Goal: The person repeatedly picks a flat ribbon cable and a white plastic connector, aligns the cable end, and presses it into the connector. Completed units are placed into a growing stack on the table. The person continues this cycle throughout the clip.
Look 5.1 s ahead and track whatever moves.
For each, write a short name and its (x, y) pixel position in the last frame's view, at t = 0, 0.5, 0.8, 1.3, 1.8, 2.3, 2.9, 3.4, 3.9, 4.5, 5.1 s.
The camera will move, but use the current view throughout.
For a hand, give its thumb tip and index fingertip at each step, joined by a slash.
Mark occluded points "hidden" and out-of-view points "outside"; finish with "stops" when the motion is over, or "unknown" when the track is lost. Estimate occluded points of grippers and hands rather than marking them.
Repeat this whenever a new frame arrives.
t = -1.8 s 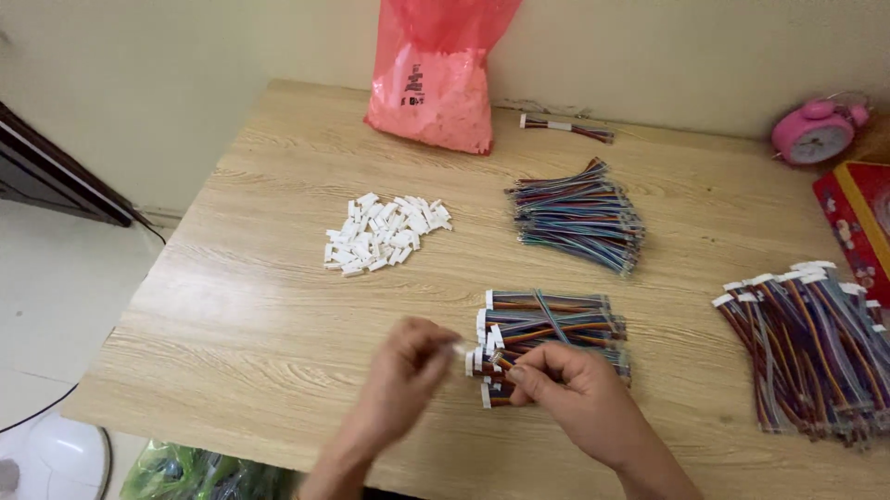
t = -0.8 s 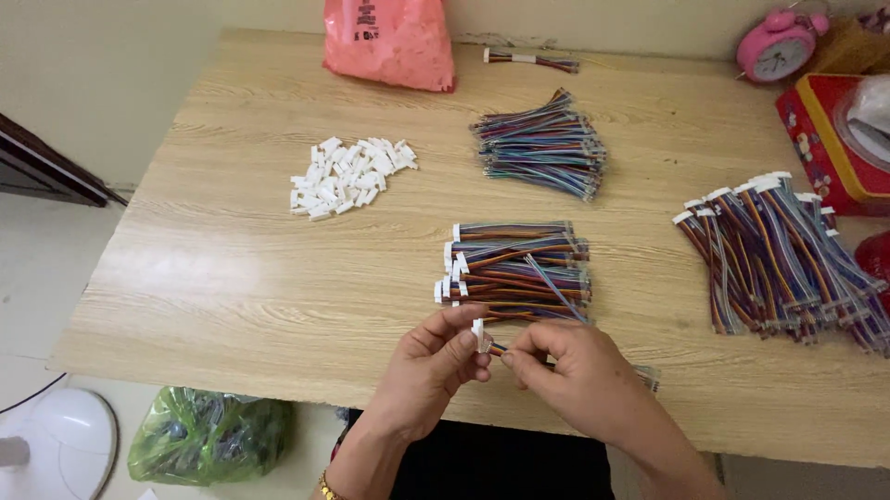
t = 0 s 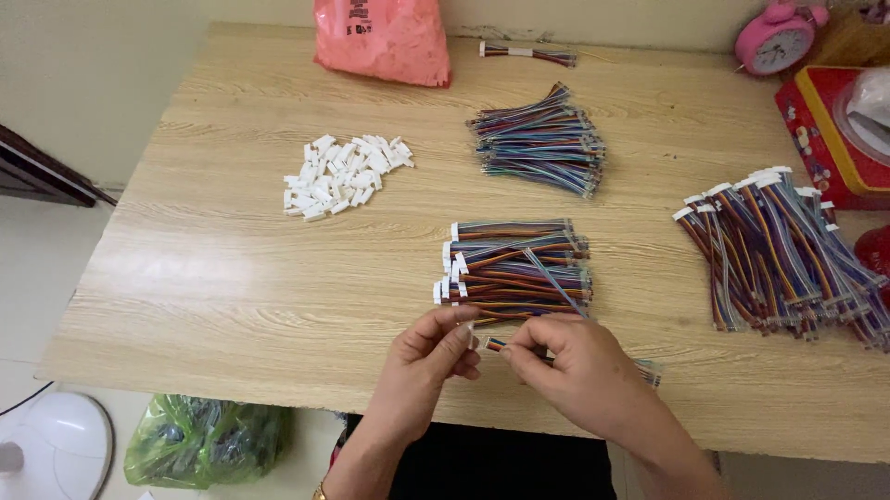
left hand: (464, 332)/(475, 314) (477, 336)/(487, 355) (480, 336)/(487, 351) (456, 328)/(477, 312) (466, 333)/(481, 309) (470, 336)/(482, 313) (469, 335)/(482, 316) (468, 337)/(479, 314) (471, 340)/(482, 316) (475, 342)/(485, 319) (478, 347)/(486, 321)

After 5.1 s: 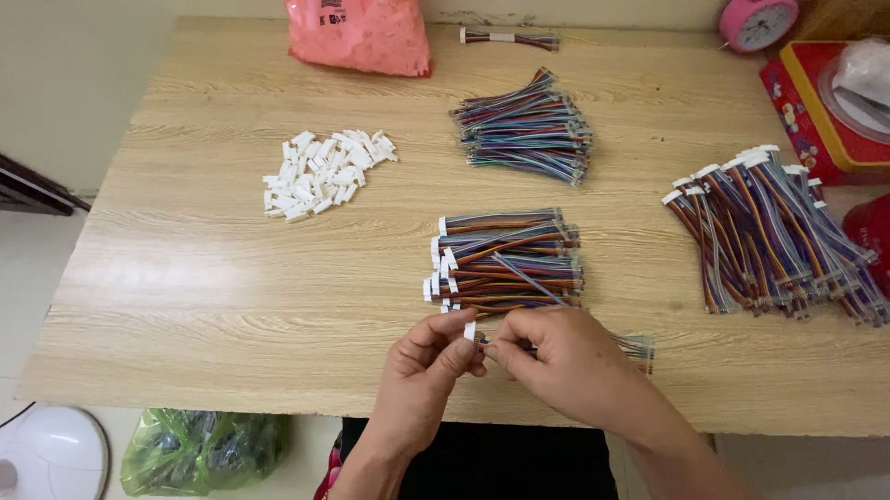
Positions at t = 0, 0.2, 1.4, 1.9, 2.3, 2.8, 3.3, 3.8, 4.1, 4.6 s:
white plastic connector: (470, 332) (475, 335) (467, 335) (397, 312) (415, 291) hidden hidden hidden hidden hidden
multicolored ribbon cable: (559, 347) (563, 347) (549, 346) (488, 318) (493, 303) (496, 306) (474, 298) (471, 297) (480, 297) (473, 297)
left hand: (466, 343)/(474, 316) (471, 347)/(477, 321) (462, 344)/(471, 323) (390, 322)/(397, 294) (419, 317)/(415, 294) (470, 322)/(465, 310) (514, 320)/(519, 308) (512, 320)/(519, 322) (506, 313)/(516, 311) (502, 318)/(510, 307)
right hand: (491, 351)/(513, 358) (498, 350)/(506, 352) (487, 350)/(496, 358) (537, 316)/(533, 292) (526, 308)/(524, 319) (535, 319)/(537, 327) (532, 316)/(523, 321) (535, 312)/(530, 318) (531, 309)/(527, 325) (524, 324)/(517, 315)

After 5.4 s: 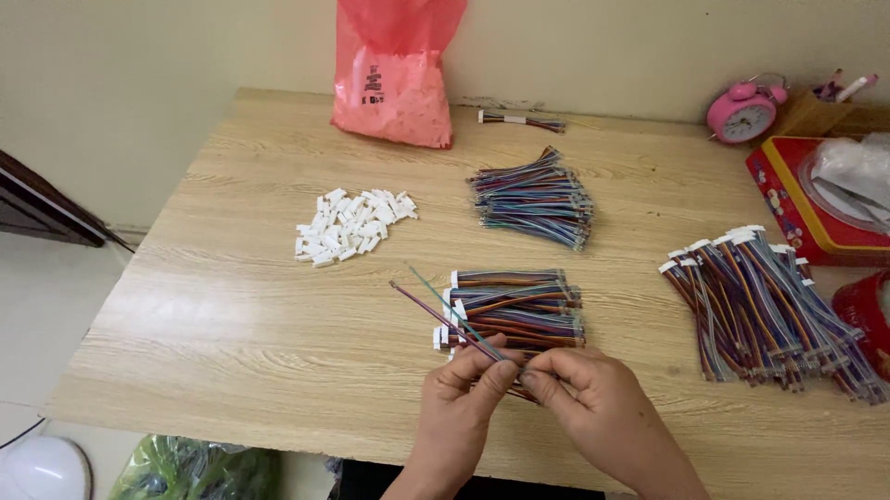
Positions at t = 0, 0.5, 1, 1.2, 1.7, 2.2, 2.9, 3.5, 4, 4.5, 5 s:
white plastic connector: hidden hidden hidden hidden hidden hidden hidden hidden hidden (477, 407) (471, 386)
multicolored ribbon cable: (480, 344) (498, 364) (507, 364) (532, 371) (529, 377) (531, 383) (529, 386) (535, 392) (536, 391) (536, 414) (520, 404)
left hand: (511, 370)/(519, 363) (434, 339)/(445, 335) (474, 352)/(484, 351) (484, 361)/(495, 355) (456, 344)/(484, 365) (478, 365)/(488, 371) (473, 380)/(486, 358) (475, 372)/(487, 366) (472, 368)/(485, 367) (473, 407)/(483, 394) (466, 386)/(476, 379)
right hand: (529, 378)/(526, 373) (569, 387)/(561, 391) (517, 362)/(522, 331) (497, 365)/(493, 360) (512, 371)/(517, 381) (503, 378)/(502, 383) (504, 374)/(508, 384) (506, 377)/(506, 389) (506, 378)/(508, 389) (529, 369)/(524, 379) (514, 384)/(514, 394)

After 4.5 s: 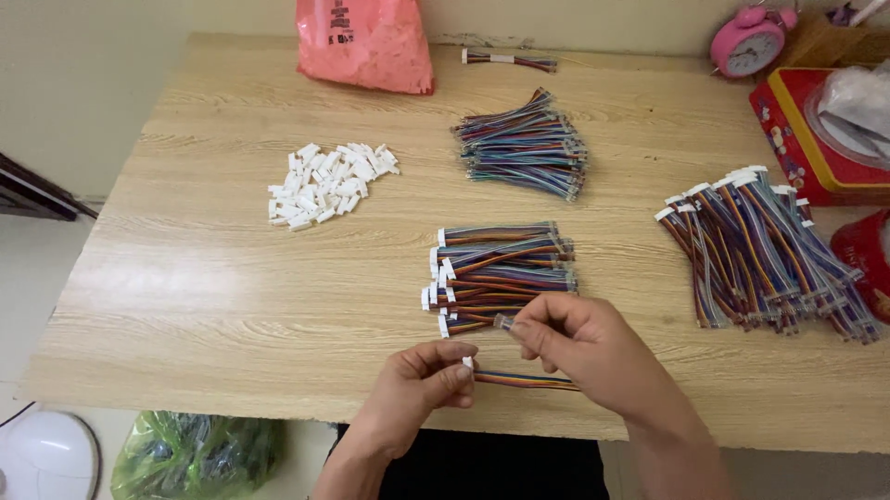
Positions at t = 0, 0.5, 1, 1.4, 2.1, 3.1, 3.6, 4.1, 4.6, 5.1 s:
white plastic connector: (469, 367) (463, 347) (462, 354) (464, 351) (465, 349) (463, 344) hidden hidden hidden hidden
multicolored ribbon cable: (528, 372) (513, 362) (512, 364) (516, 360) (521, 359) (518, 362) (520, 373) (519, 367) (525, 383) (523, 378)
left hand: (465, 367)/(474, 353) (457, 347)/(467, 339) (452, 341)/(466, 348) (452, 339)/(465, 346) (453, 339)/(469, 350) (455, 339)/(465, 324) (463, 344)/(475, 346) stops
right hand: (521, 327)/(516, 338) (505, 344)/(506, 353) (480, 355)/(491, 360) (484, 355)/(497, 354) (490, 350)/(499, 350) (495, 338)/(506, 350) (491, 343)/(497, 352) (487, 346)/(495, 344) (486, 344)/(484, 355) (483, 351)/(483, 360)

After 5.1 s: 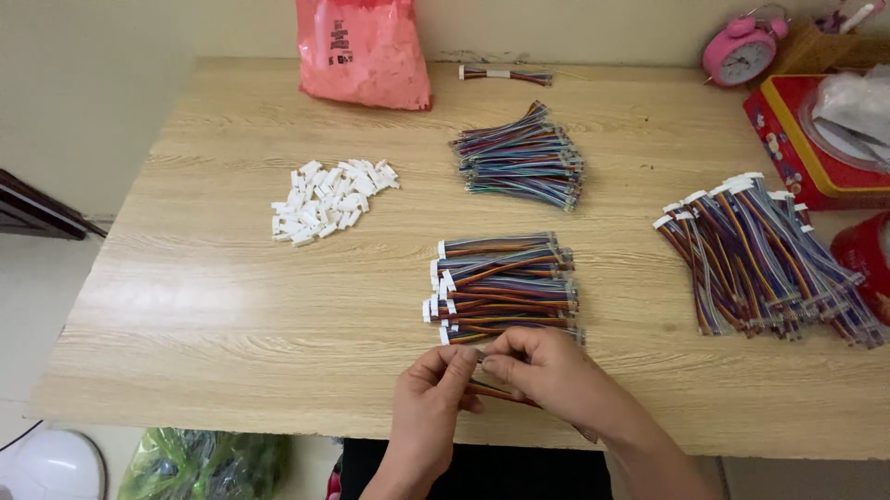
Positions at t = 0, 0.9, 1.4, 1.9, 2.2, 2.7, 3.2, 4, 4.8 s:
left hand: (467, 353)/(480, 357) (460, 368)/(474, 364) (458, 370)/(476, 365) (459, 368)/(477, 365) (461, 368)/(474, 379) (466, 371)/(481, 371) (470, 372)/(486, 371) (473, 375)/(490, 370) (469, 361)/(487, 358)
right hand: (485, 363)/(485, 372) (493, 369)/(501, 378) (490, 383)/(502, 389) (487, 381)/(496, 381) (489, 381)/(502, 380) (494, 372)/(503, 381) (493, 377)/(504, 379) (499, 377)/(510, 377) (493, 371)/(502, 379)

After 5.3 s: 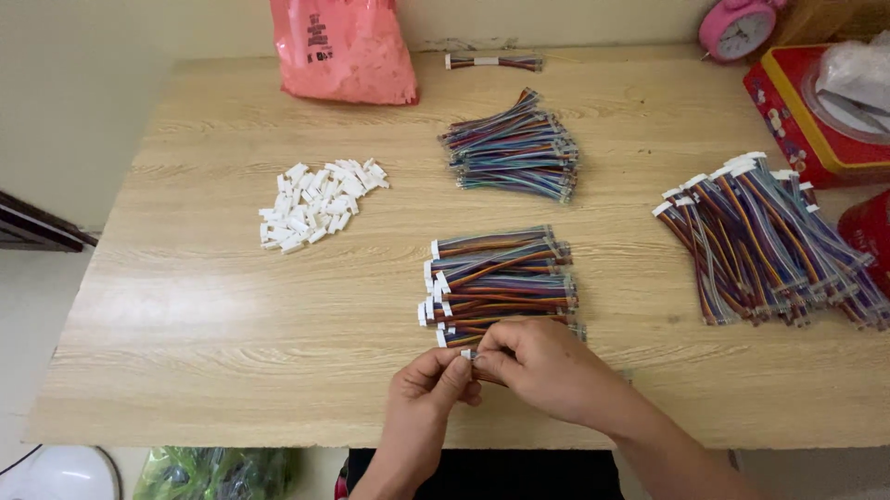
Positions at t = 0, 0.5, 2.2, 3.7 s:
white plastic connector: (466, 356) (449, 318) hidden hidden
multicolored ribbon cable: (540, 371) (528, 316) (513, 335) hidden
multicolored ribbon cable: hidden hidden (510, 203) (434, 310)
left hand: (465, 363)/(478, 362) (446, 327)/(455, 317) unknown
right hand: (479, 359)/(491, 362) (466, 309)/(478, 312) (576, 209)/(573, 222) (514, 330)/(504, 328)

